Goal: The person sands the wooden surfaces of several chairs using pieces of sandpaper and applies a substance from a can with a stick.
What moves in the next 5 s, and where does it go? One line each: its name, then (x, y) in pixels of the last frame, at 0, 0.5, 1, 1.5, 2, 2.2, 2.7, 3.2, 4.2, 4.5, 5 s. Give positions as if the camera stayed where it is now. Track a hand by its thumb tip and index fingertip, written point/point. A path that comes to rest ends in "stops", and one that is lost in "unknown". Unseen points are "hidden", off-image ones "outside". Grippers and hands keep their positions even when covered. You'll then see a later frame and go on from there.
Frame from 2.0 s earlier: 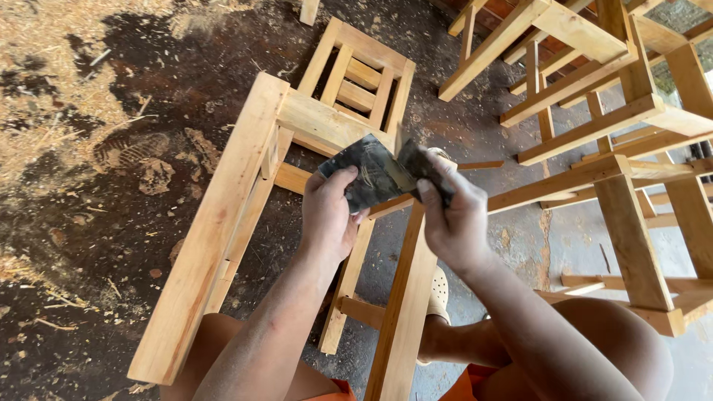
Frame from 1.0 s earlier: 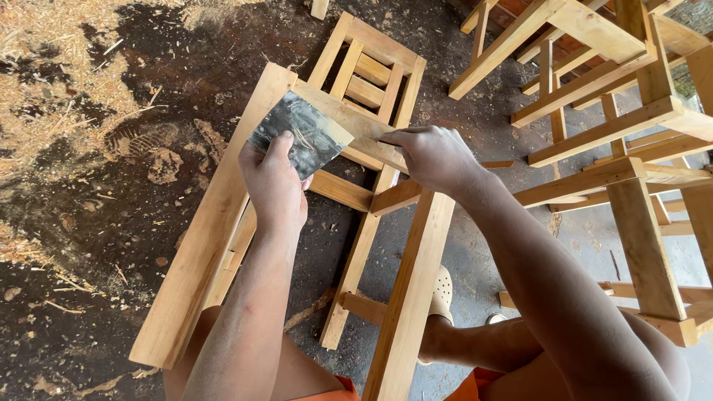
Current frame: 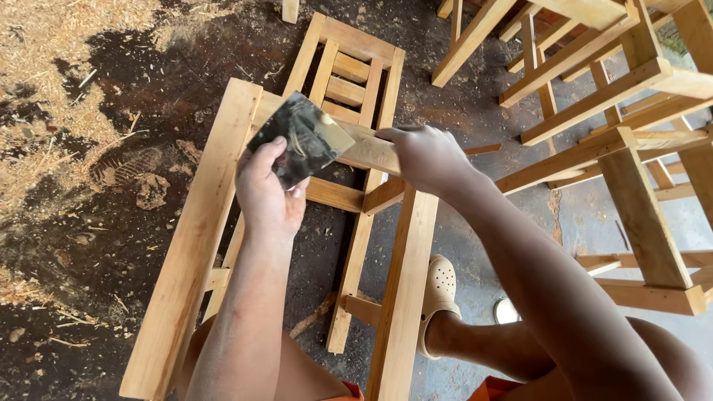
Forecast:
square metal scraper plate with putty: (301, 139) (357, 159) (356, 154) (313, 190) (319, 193) (321, 194) (356, 196) (386, 195) (355, 206) (336, 210) (313, 201)
dark metal scraper blade: (385, 135) (426, 127) (434, 202) (421, 158) (416, 190) (432, 179) (429, 171) (436, 190) (425, 168) (424, 188) (367, 186)
left hand: (278, 138)/(280, 135) (337, 155)/(340, 146) (342, 155)/(345, 150) (296, 186)/(294, 180) (301, 192)/(304, 182) (303, 193)/(306, 184) (339, 195)/(342, 191) (367, 192)/(368, 189) (334, 205)/(339, 198) (316, 208)/(320, 203) (287, 209)/(288, 201)
right hand: (400, 147)/(377, 133) (452, 132)/(433, 115) (475, 194)/(437, 202) (439, 172)/(429, 160) (434, 191)/(412, 183) (438, 183)/(427, 182) (446, 183)/(437, 184) (461, 216)/(447, 185) (448, 156)/(435, 168) (444, 168)/(432, 183) (397, 200)/(387, 184)

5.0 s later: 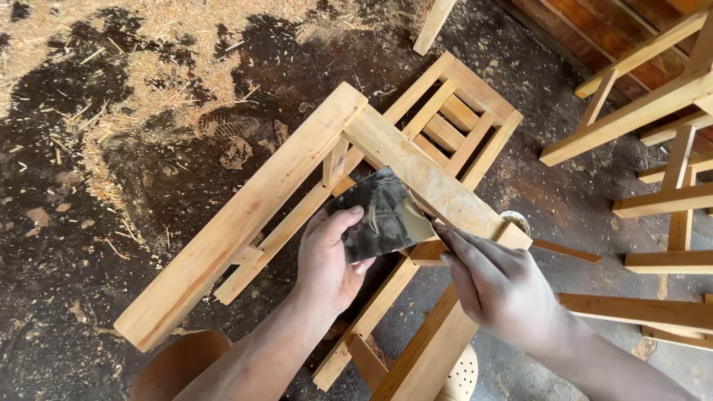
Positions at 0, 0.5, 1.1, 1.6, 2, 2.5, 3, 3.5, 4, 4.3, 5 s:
square metal scraper plate with putty: (380, 215) (354, 224) (263, 157) (265, 160) (271, 154) (271, 156) (246, 128) (363, 168) (492, 262) (461, 269) (393, 246)
dark metal scraper blade: (435, 226) (400, 242) (368, 101) (367, 103) (365, 110) (364, 121) (366, 119) (417, 208) (535, 309) (551, 331) (521, 321)
left hand: (355, 211)/(358, 205) (340, 211)/(343, 201) (253, 156)/(256, 147) (257, 158)/(262, 151) (261, 154)/(267, 151) (260, 155)/(266, 150) (229, 135)/(229, 127) (340, 151)/(342, 153) (475, 248)/(474, 244) (446, 259)/(452, 259) (384, 247)/(386, 230)
right hand: (457, 254)/(454, 234) (449, 237)/(414, 237) (385, 105)/(369, 98) (381, 104)/(360, 114) (388, 103)/(371, 105) (382, 119)/(355, 120) (380, 125)/(368, 123) (439, 214)/(432, 189) (555, 327)/(552, 297) (571, 346)/(572, 336) (528, 338)/(520, 324)

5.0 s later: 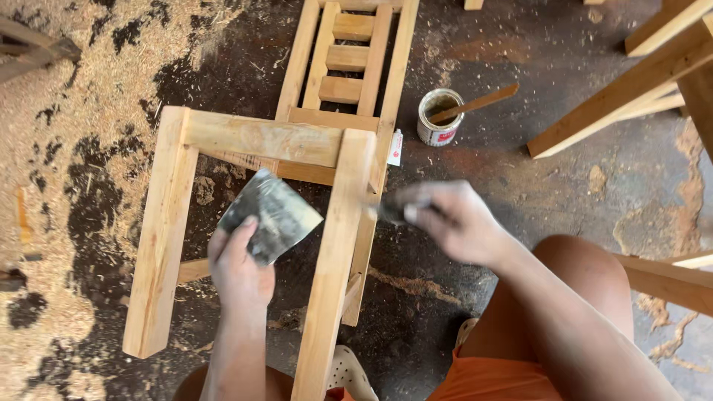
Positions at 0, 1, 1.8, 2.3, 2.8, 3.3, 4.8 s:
square metal scraper plate with putty: (271, 216) (351, 262) (197, 310) (198, 282) (250, 283) (200, 264) (190, 285)
dark metal scraper blade: (390, 209) (396, 160) (422, 144) (415, 163) (421, 141) (356, 122) (201, 218)
wooden chair frame with slatted back: (290, 167) (274, 156) (286, 190) (293, 212) (316, 202) (303, 199) (303, 199)
left hand: (257, 225)/(255, 208) (346, 248)/(350, 244) (174, 289)/(204, 278) (181, 276)/(187, 267) (233, 280)/(236, 271) (184, 267)/(191, 257) (171, 298)/(174, 281)
right hand: (405, 218)/(390, 212) (410, 153)/(398, 147) (430, 143)/(416, 128) (424, 160)/(411, 146) (434, 142)/(425, 114) (371, 117)/(357, 102) (206, 208)/(191, 217)

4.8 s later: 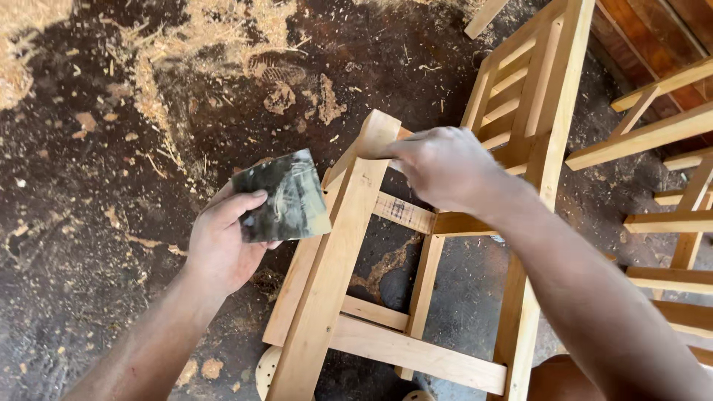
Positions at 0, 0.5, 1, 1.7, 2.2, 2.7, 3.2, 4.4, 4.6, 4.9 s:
square metal scraper plate with putty: (283, 197) (353, 198) (316, 193) (243, 241) (226, 242) (312, 274) (402, 318) (406, 331) (408, 330) (428, 348)
dark metal scraper blade: (384, 159) (422, 219) (380, 265) (329, 315) (326, 323) (417, 296) (478, 350) (496, 369) (475, 389) outside
left hand: (256, 192)/(268, 177) (334, 197)/(338, 181) (302, 200)/(304, 186) (224, 247)/(221, 227) (207, 250)/(200, 233) (292, 275)/(299, 259) (387, 312)/(395, 284) (392, 327)/(397, 312) (396, 329)/(400, 311) (412, 343)/(418, 329)
right hand: (402, 159)/(374, 149) (432, 243)/(437, 210) (432, 248)/(397, 248) (384, 331)/(345, 311) (382, 332)/(343, 311) (436, 319)/(438, 285) (479, 393)/(478, 357) outside/(501, 376) outside/(494, 397) outside

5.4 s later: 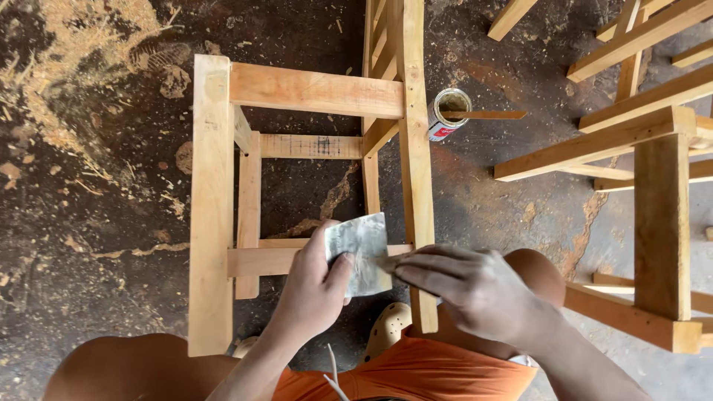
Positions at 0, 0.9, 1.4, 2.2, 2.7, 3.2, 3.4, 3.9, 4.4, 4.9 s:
square metal scraper plate with putty: (359, 256) (196, 203) (330, 207) (344, 199) (318, 204) (316, 202) (314, 204) (308, 207) (354, 190) (343, 175)
dark metal scraper blade: (390, 265) (412, 135) (417, 175) (410, 241) (421, 74) (414, 100) (417, 92) (421, 95) (435, 97) (413, 197)
left hand: (345, 251)/(343, 228) (192, 219)/(168, 210) (310, 220)/(301, 205) (334, 208)/(333, 194) (312, 215)/(302, 200) (308, 213)/(299, 199) (307, 214)/(299, 202) (310, 219)/(303, 208) (344, 200)/(332, 185) (323, 191)/(313, 177)
right hand: (449, 279)/(411, 257) (432, 136)/(414, 132) (429, 183)/(421, 163) (452, 220)/(416, 233) (450, 87)/(428, 74) (453, 103)/(428, 102) (448, 93)/(421, 87) (460, 117)/(447, 112) (439, 142)/(433, 110) (414, 208)/(404, 187)

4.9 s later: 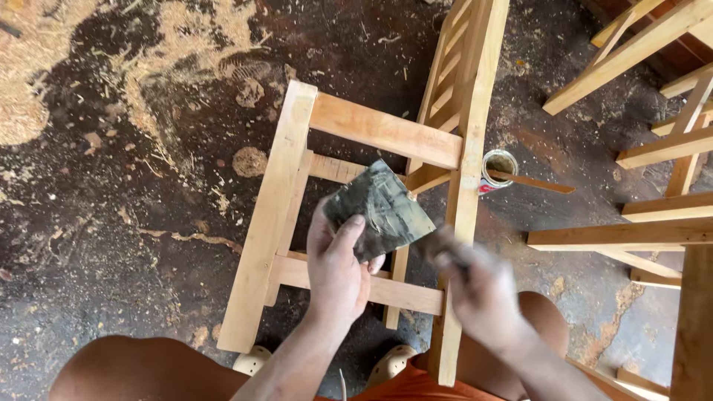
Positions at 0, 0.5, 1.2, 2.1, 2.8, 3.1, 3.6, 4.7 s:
square metal scraper plate with putty: (379, 211) (363, 218) (350, 225) (353, 233) (352, 230) (349, 228) (346, 229) (370, 237)
dark metal scraper blade: (440, 247) (472, 236) (437, 264) (466, 121) (481, 131) (471, 109) (453, 130) (412, 229)
left hand: (357, 221)/(351, 206) (346, 226)/(339, 211) (345, 235)/(343, 226) (347, 244)/(338, 228) (345, 241)/(338, 224) (343, 239)/(336, 223) (340, 239)/(333, 222) (354, 240)/(350, 226)
right hand: (439, 258)/(434, 235) (470, 262)/(468, 235) (483, 259)/(442, 252) (494, 129)/(471, 120) (510, 129)/(475, 125) (502, 117)/(472, 105) (482, 141)/(455, 128) (432, 249)/(425, 217)

